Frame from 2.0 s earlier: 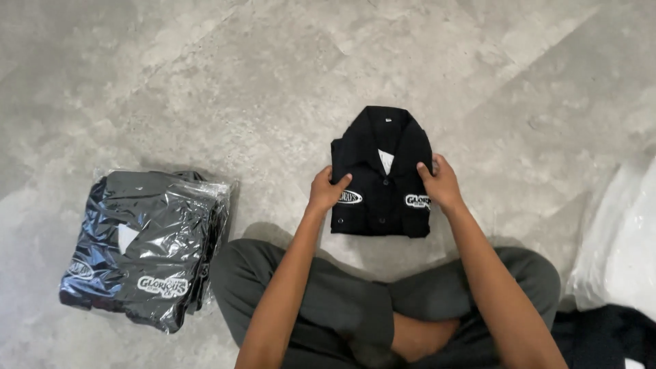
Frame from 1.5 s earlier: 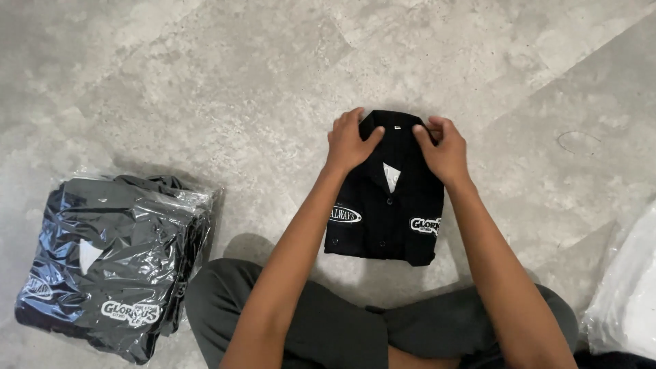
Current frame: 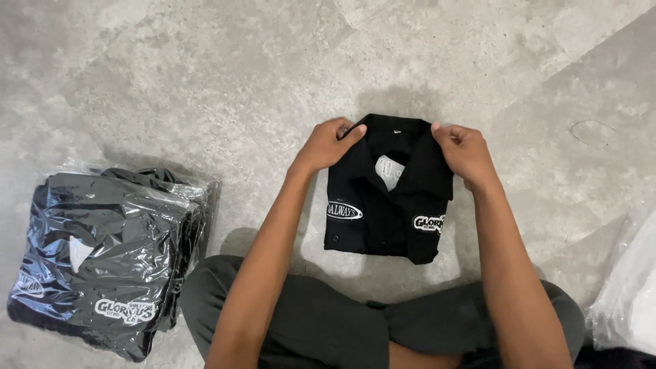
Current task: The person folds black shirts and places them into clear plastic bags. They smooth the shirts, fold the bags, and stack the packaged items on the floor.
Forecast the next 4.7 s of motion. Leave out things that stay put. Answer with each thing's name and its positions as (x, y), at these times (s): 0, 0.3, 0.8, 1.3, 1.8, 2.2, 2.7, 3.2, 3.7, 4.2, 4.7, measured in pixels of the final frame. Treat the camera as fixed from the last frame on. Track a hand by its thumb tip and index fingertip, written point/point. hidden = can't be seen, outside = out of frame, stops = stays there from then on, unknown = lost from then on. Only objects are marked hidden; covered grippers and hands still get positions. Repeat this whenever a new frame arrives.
folded black collared shirt: (388, 190) (389, 193) (388, 191) (386, 197) (384, 199) (385, 209) stops
left hand: (364, 127)/(355, 132) (361, 135)/(355, 137) (344, 173)/(339, 183) (336, 183)/(339, 196) (336, 190)/(328, 194) (366, 199)/(364, 165) (384, 198)/(388, 170) (596, 305)/(609, 288) (600, 307)/(617, 289) outside/(651, 293) (608, 241)/(584, 227)
right hand: (429, 124)/(428, 137) (434, 131)/(429, 141) (436, 184)/(439, 188) (433, 196)/(429, 204) (427, 198)/(440, 198) (396, 202)/(420, 169) (431, 205)/(443, 174) (650, 272)/outside outside outside outside

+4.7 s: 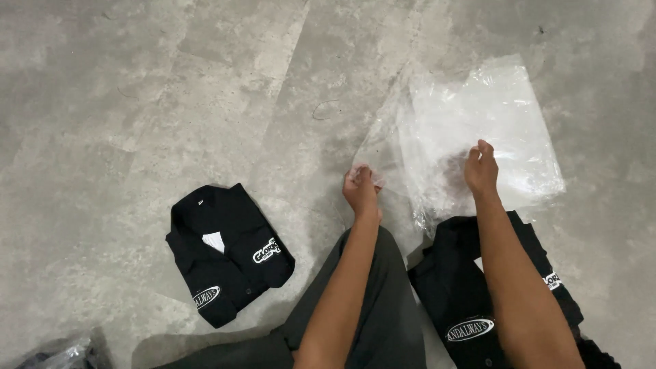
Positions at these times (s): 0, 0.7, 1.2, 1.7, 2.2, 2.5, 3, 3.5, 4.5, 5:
clear plastic bag: (446, 144) (410, 155) (386, 153) (350, 149) (255, 175) (192, 205) (172, 230) (164, 229) (157, 231) (158, 232)
left hand: (367, 168)/(360, 167) (329, 168)/(329, 166) (323, 168)/(323, 166) (281, 161)/(281, 158) (169, 185)/(176, 186) (120, 241)/(126, 240) (94, 271)/(120, 262) (139, 268)/(144, 263) (137, 271)/(139, 269) (126, 273)/(123, 271)
right hand: (475, 149)/(479, 144) (464, 135)/(485, 125) (445, 107)/(436, 89) (414, 103)/(419, 97) (322, 138)/(328, 132) (253, 185)/(264, 165) (190, 301)/(149, 278) (170, 323)/(171, 321) (168, 305)/(176, 305) (172, 302)/(174, 310)

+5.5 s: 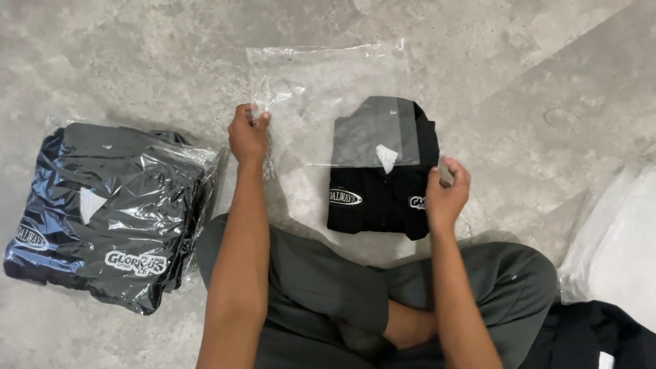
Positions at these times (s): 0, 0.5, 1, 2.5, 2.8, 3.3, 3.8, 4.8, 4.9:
folded black collared shirt: (383, 169) (381, 171) (496, 111) (487, 140) (474, 149) (474, 147) stops
clear plastic bag: (333, 108) (338, 106) (328, 101) (327, 104) (327, 104) (330, 106) (333, 107) (338, 92) (338, 90)
left hand: (265, 114)/(254, 110) (321, 129)/(315, 108) (311, 123)/(301, 100) (310, 126)/(303, 102) (313, 127)/(305, 104) (360, 140)/(362, 114) (374, 159)/(380, 136) (358, 154)/(371, 139) (358, 154)/(370, 140)
right hand: (434, 171)/(444, 163) (405, 153)/(414, 150) (510, 137)/(533, 127) (506, 142)/(508, 123) (448, 150)/(475, 130) (465, 175)/(475, 125) (472, 155)/(472, 125) (479, 162)/(484, 117) (478, 159)/(483, 117)

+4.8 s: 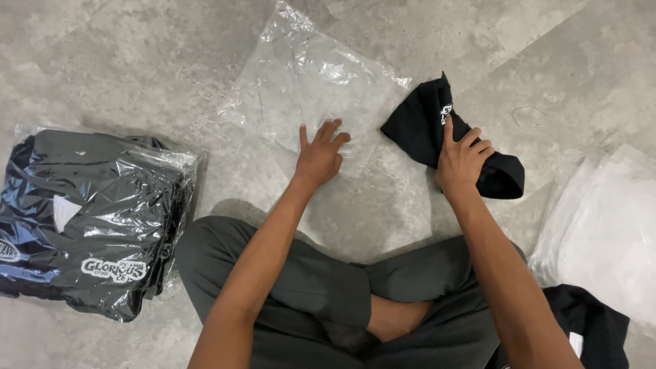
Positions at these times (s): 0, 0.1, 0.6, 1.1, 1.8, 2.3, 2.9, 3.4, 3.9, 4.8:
folded black collared shirt: (447, 139) (447, 140) (448, 142) (457, 136) (398, 166) (383, 174) (377, 173) (370, 176) (364, 156) (358, 147)
clear plastic bag: (313, 94) (313, 92) (311, 92) (308, 92) (304, 91) (288, 96) (299, 99) (289, 104) (303, 82) (315, 85)
left hand: (335, 154)/(347, 139) (334, 154)/(346, 140) (339, 150)/(342, 144) (340, 147)/(335, 145) (328, 129)/(331, 126) (330, 127)/(333, 123) (364, 130)/(351, 114) (365, 113)/(364, 116) (342, 151)/(324, 134) (333, 169)/(324, 156)
right hand: (451, 158)/(452, 115) (450, 156)/(451, 116) (454, 155)/(449, 118) (457, 163)/(466, 111) (392, 195)/(418, 141) (368, 193)/(396, 147) (375, 194)/(383, 146) (380, 193)/(377, 143) (367, 176)/(382, 131) (347, 159)/(374, 120)

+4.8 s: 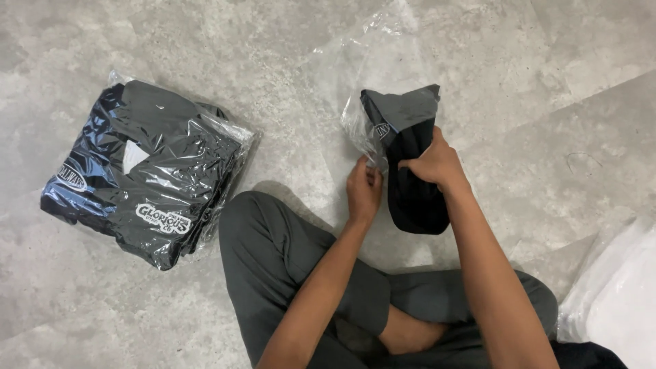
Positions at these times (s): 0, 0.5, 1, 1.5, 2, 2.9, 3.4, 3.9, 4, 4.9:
folded black collared shirt: (408, 154) (401, 131) (361, 99) (330, 82) (338, 82) (330, 82) (347, 95) (404, 127) stops
clear plastic bag: (379, 87) (373, 87) (346, 80) (327, 80) (334, 79) (332, 85) (353, 99) (406, 133) stops
left hand: (377, 170)/(371, 156) (371, 176)/(367, 162) (358, 173)/(349, 158) (355, 172)/(343, 161) (358, 173)/(343, 163) (353, 174)/(341, 169) (354, 185)/(341, 174) (350, 198)/(345, 188) (346, 201)/(341, 190) (404, 193)/(409, 172)
right hand: (396, 163)/(429, 131) (386, 149)/(423, 108) (356, 120)/(376, 71) (314, 97)/(322, 28) (321, 121)/(335, 67) (427, 106)/(429, 96) (439, 124)/(444, 122) (463, 212)/(465, 209) (467, 216)/(468, 212) (425, 186)/(427, 183)

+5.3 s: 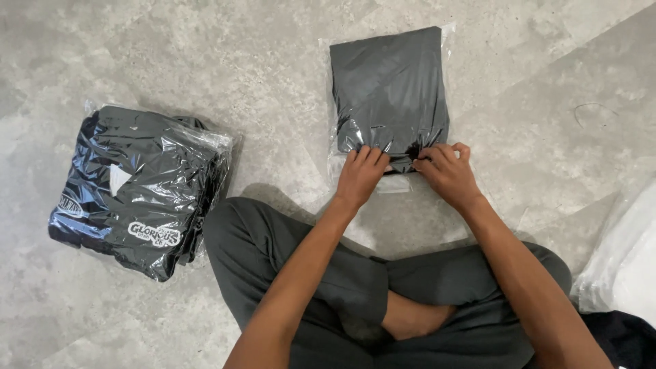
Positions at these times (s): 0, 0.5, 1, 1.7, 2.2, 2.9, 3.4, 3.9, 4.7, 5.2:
clear plastic bag: (390, 106) (391, 103) (394, 104) (393, 102) (393, 100) (391, 94) (392, 93) stops
left hand: (388, 163)/(382, 164) (381, 160)/(378, 168) (380, 167)/(378, 174) (342, 203)/(356, 169) (335, 185)/(332, 180) (333, 148)/(328, 153) (334, 151)/(310, 148) (395, 148)/(399, 110) stops
right hand: (416, 161)/(419, 165) (422, 156)/(426, 167) (428, 165)/(425, 170) (451, 189)/(435, 170) (451, 180)/(458, 182) (453, 150)/(457, 151) (449, 143)/(477, 140) (394, 150)/(402, 107) (390, 145)/(394, 98) (390, 143)/(395, 98)

